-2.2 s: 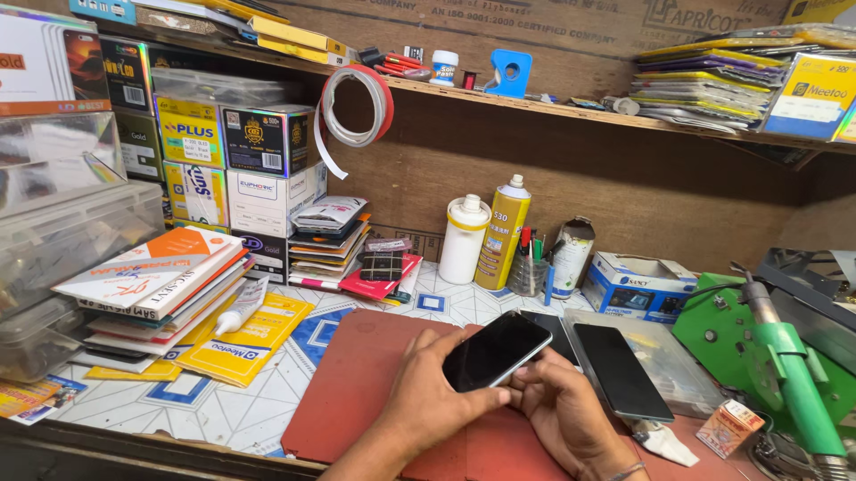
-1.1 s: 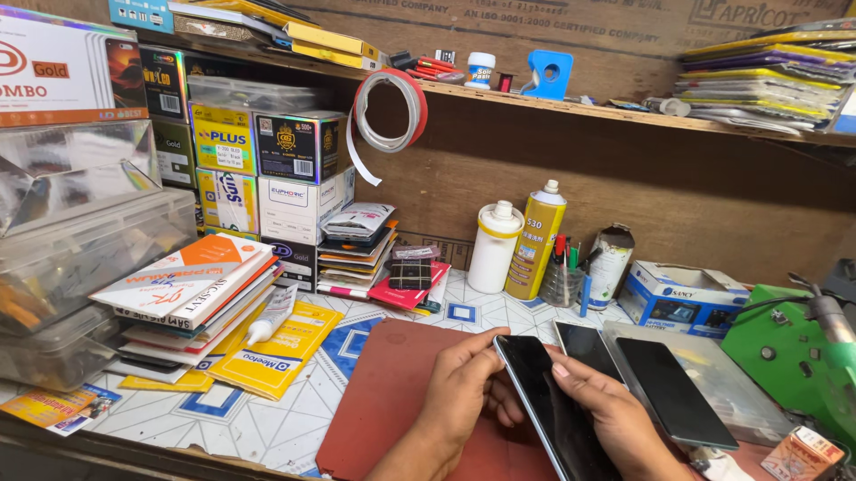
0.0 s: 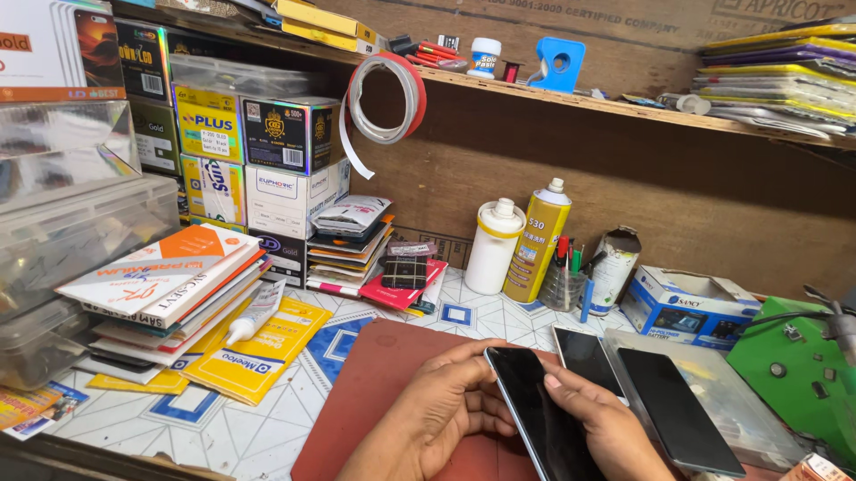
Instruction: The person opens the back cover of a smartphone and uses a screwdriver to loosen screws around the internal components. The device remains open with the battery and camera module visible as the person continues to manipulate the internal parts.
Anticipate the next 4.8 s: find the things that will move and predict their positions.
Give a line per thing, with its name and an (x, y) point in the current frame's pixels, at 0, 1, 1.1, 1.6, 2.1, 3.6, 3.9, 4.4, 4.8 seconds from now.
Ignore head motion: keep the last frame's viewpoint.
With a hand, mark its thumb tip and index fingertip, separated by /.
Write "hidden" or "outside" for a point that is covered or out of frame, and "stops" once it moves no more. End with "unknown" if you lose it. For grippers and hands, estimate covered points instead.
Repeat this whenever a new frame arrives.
smartphone with yellow-edged battery: (542, 414) (557, 426) (557, 430) (568, 427) (590, 412) (576, 400) (581, 401) (586, 396) (589, 398)
left hand: (492, 368)/(514, 350) (505, 363)/(529, 354) (504, 365)/(530, 357) (528, 394)/(532, 337) (558, 424)/(579, 380) (525, 402)/(546, 368) (538, 390)/(565, 374) (554, 401)/(556, 367) (571, 436)/(563, 370)
right hand: (554, 383)/(529, 368) (568, 388)/(544, 364) (570, 386)/(548, 364) (587, 382)/(562, 362) (619, 381)/(593, 356) (620, 380)/(612, 358) (629, 385)/(623, 368) (632, 395)/(639, 380) (635, 404)/(638, 389)

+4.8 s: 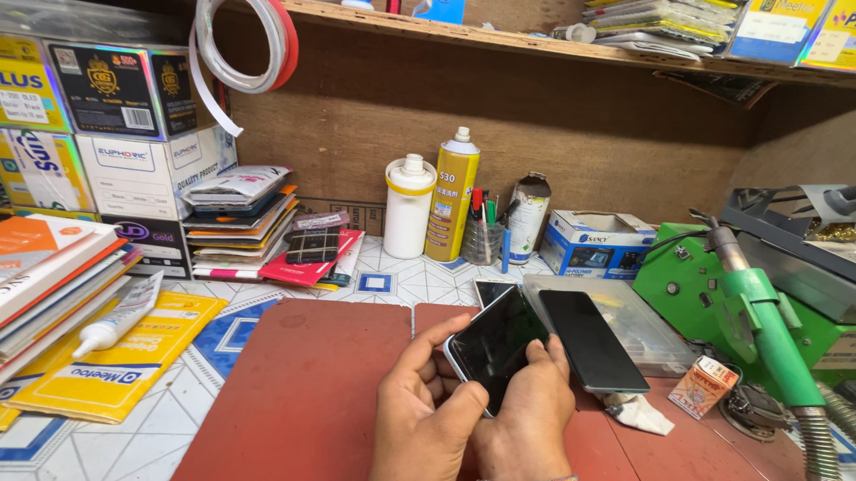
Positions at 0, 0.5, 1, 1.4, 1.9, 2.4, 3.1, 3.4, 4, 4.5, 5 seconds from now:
smartphone with yellow-edged battery: (498, 347) (480, 334) (470, 332) (466, 327) (462, 325) (441, 338) (444, 339) (436, 345) (436, 349) (434, 355) (416, 364)
light blue phone back cover: hidden hidden hidden hidden hidden hidden (447, 350) (447, 359) (449, 360) (442, 373) (422, 386)
left hand: (478, 390)/(469, 324) (449, 359)/(436, 291) (424, 336)/(447, 315) (425, 340)/(439, 305) (428, 340)/(408, 284) (384, 330)/(401, 302) (397, 383)/(403, 333) (403, 393)/(404, 331) (403, 393)/(392, 325) (402, 404)/(390, 328) (377, 413)/(375, 322)
right hand: (541, 345)/(545, 330) (520, 321)/(510, 314) (499, 327)/(490, 328) (500, 329)/(495, 328) (496, 330)/(492, 331) (464, 336)/(490, 325) (442, 371)/(485, 290) (441, 374)/(481, 293) (454, 355)/(477, 315) (468, 339)/(492, 318) (501, 331)/(484, 336)

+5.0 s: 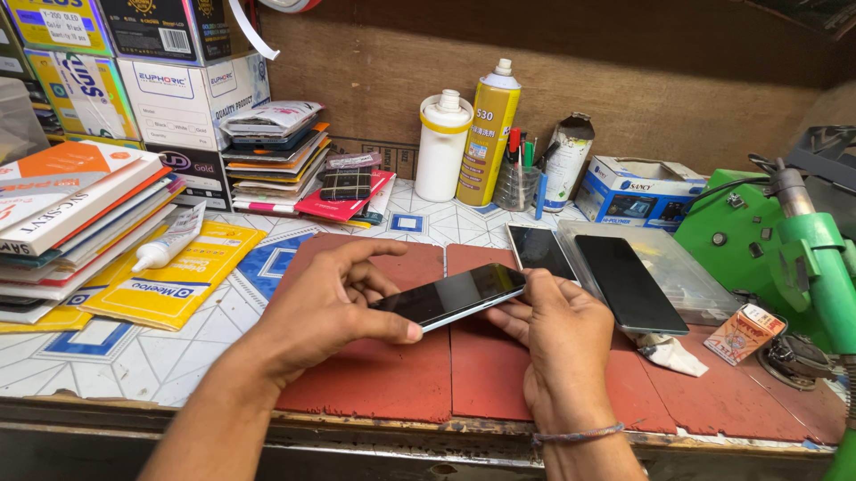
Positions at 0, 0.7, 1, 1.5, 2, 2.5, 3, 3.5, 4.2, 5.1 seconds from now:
smartphone with yellow-edged battery: (448, 298) (435, 302) (443, 305) (437, 309) (428, 278) (442, 274) (449, 298) (443, 300) (436, 325) (435, 333)
light blue phone back cover: (457, 314) (442, 318) (449, 324) (437, 330) (433, 323) (445, 334) (510, 335) stops
large black smartphone: (629, 283) (629, 283) (629, 283) (629, 283) (629, 283) (629, 283) (629, 283) (629, 283) (629, 283) (602, 259)
left hand: (411, 339)/(408, 255) (375, 354)/(388, 264) (375, 358)/(390, 258) (374, 323)/(384, 254) (394, 278)/(395, 295) (405, 275)/(406, 299) (418, 311)/(420, 314) (407, 301)/(412, 282) (427, 391)/(414, 281) (424, 382)/(440, 310)
right hand: (536, 271)/(517, 277) (539, 281)/(518, 290) (538, 278)/(518, 284) (523, 290)/(507, 298) (502, 295)/(503, 304) (504, 315)/(525, 309) (502, 317)/(506, 311) (506, 308)/(517, 292) (473, 325)/(504, 272) (546, 279)/(576, 243)

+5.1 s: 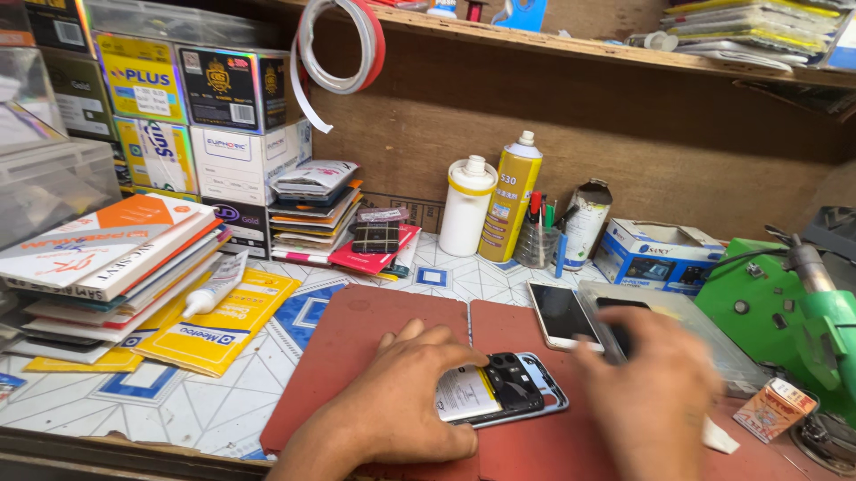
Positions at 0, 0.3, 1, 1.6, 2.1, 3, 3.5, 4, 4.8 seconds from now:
large black smartphone: (634, 327) (630, 343) (592, 361) stops
clear plastic tool box: (689, 334) (689, 334) (689, 334) (689, 334) (680, 335) (672, 330) (686, 335) stops
yellow and black screwdriver: hidden hidden hidden hidden hidden hidden (683, 312) (622, 312) (562, 332)
left hand: (461, 439)/(476, 367) (456, 442)/(479, 366) (448, 439)/(478, 362) (446, 436)/(476, 361) (448, 434)/(474, 361) (450, 435)/(475, 365) (450, 428)/(471, 358) (459, 433)/(473, 359) (459, 412)/(471, 331)
right hand: (579, 343)/(608, 310) (595, 371)/(636, 332) (609, 345)/(643, 348) (767, 355)/(782, 336) (664, 341)/(672, 337) (674, 349)/(680, 341) (689, 315)/(711, 308) (642, 275)/(688, 256) (555, 318)/(587, 283)

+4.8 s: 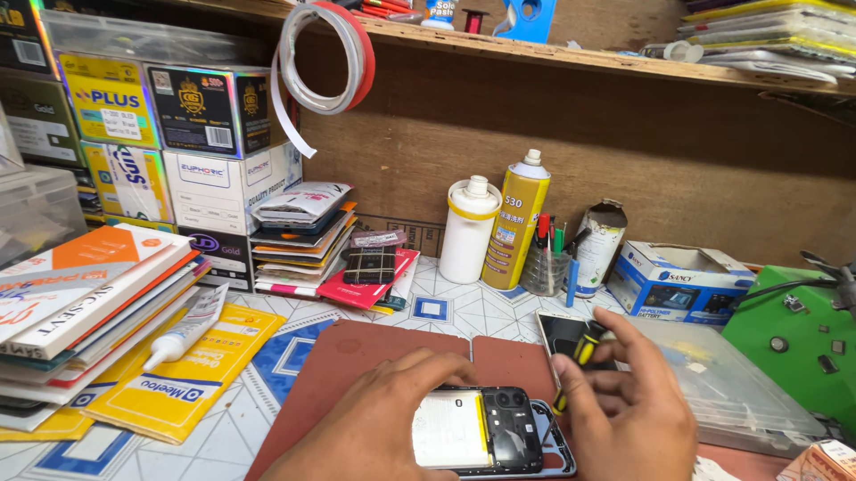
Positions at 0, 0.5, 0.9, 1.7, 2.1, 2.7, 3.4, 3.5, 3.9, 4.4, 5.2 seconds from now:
smartphone with yellow-edged battery: (463, 430) (488, 450) (495, 480) (505, 478) outside (488, 464) (485, 448) stops
yellow and black screwdriver: (571, 374) (570, 368) (566, 360) (579, 363) (579, 367) (578, 378) (588, 394) (591, 396) (591, 403) stops
left hand: (453, 479)/(466, 376) (465, 474)/(501, 409) outside/(503, 449) outside/(496, 427) outside/(486, 439) outside/(498, 421) outside/(496, 408) outside/(491, 401) outside/(497, 355) outside/(533, 364) outside/(518, 340)
right hand: (563, 358)/(598, 316) (557, 354)/(611, 323) (553, 341)/(607, 320) (564, 349)/(616, 313) (570, 347)/(611, 306) (571, 360)/(605, 306) (578, 373)/(612, 319) (580, 374)/(612, 319) (581, 374)/(608, 323) (578, 374)/(609, 329) (578, 374)/(606, 332)

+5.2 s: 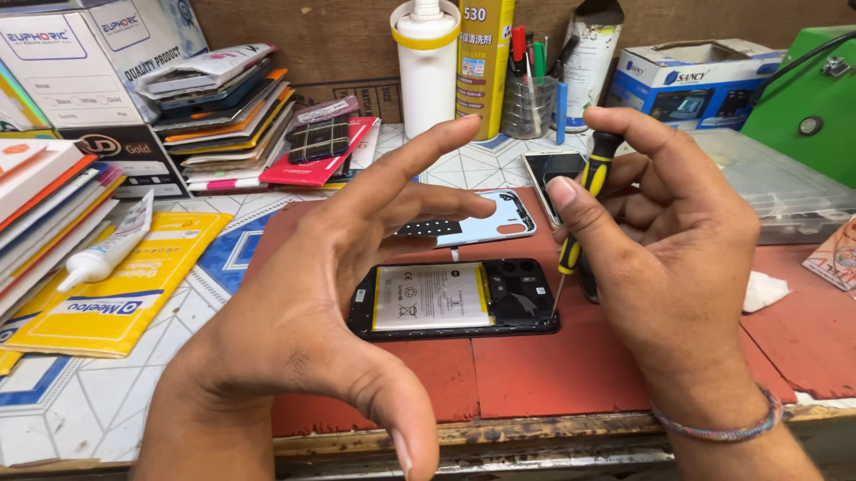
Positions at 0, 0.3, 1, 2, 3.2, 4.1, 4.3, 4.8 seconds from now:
yellow and black screwdriver: (582, 216) (583, 214) (557, 219) (575, 222) (569, 228) (565, 245) stops
left hand: outside/(461, 132) (429, 475)/(458, 124) (468, 357)/(454, 231) (467, 348)/(451, 244) (464, 349)/(451, 249) (469, 349)/(467, 251) stops
right hand: (561, 180)/(594, 111) (561, 182)/(593, 110) (530, 202)/(562, 107) (561, 197)/(592, 112) (555, 213)/(582, 131) (548, 248)/(558, 167) (563, 251)/(563, 162) (571, 248)/(551, 163)

